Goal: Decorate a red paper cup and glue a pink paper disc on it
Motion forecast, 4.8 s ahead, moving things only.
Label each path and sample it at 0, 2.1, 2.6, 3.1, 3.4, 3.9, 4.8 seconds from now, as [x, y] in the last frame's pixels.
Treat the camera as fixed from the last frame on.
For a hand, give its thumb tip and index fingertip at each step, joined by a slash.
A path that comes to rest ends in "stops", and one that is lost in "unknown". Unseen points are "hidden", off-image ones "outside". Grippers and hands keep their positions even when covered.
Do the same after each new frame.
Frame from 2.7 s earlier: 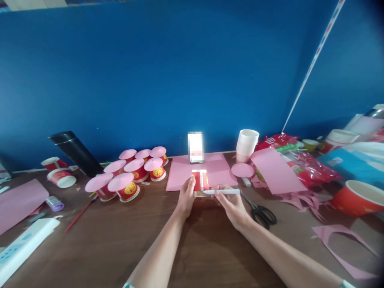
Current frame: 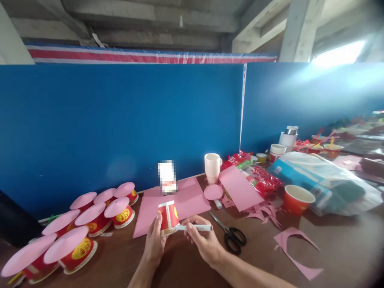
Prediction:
left hand: [169, 220]/[167, 214] [161, 216]/[168, 216] stops

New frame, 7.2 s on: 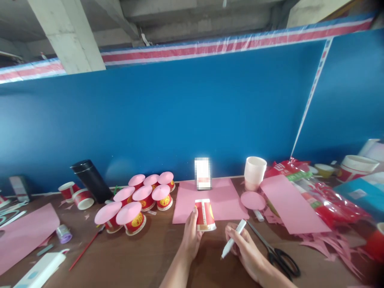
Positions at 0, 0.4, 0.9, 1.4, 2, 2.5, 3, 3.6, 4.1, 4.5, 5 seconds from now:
left hand: [201, 219]/[197, 206] [204, 218]/[199, 205] [201, 221]/[194, 207] [203, 223]/[195, 208] [203, 220]/[198, 208] [198, 214]/[200, 206] [196, 213]/[200, 207] [203, 221]/[197, 207] [202, 228]/[196, 209] stops

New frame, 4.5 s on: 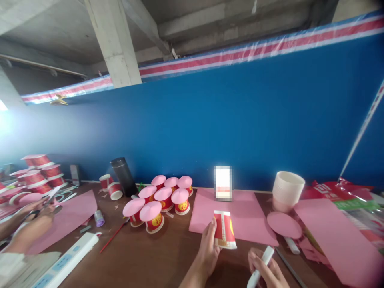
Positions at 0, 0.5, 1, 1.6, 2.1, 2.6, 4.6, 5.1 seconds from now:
red paper cup: [224, 230] [224, 231] [223, 230] [224, 229] [224, 230] [225, 231] [224, 229] [228, 238]
left hand: [218, 241]/[214, 221] [220, 241]/[214, 220] [220, 237]/[215, 220] [216, 225]/[220, 218] [219, 227]/[221, 219] [212, 222]/[222, 222] [226, 241]/[218, 221] [219, 227]/[228, 236]

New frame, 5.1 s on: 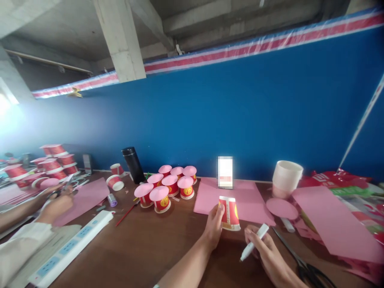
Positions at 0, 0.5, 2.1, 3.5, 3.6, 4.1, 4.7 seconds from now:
white marker pen: [254, 242] [252, 241] [263, 233] stops
right hand: [245, 229]/[251, 245] [245, 229]/[248, 244] [258, 228]/[256, 228] [261, 227]/[259, 232] stops

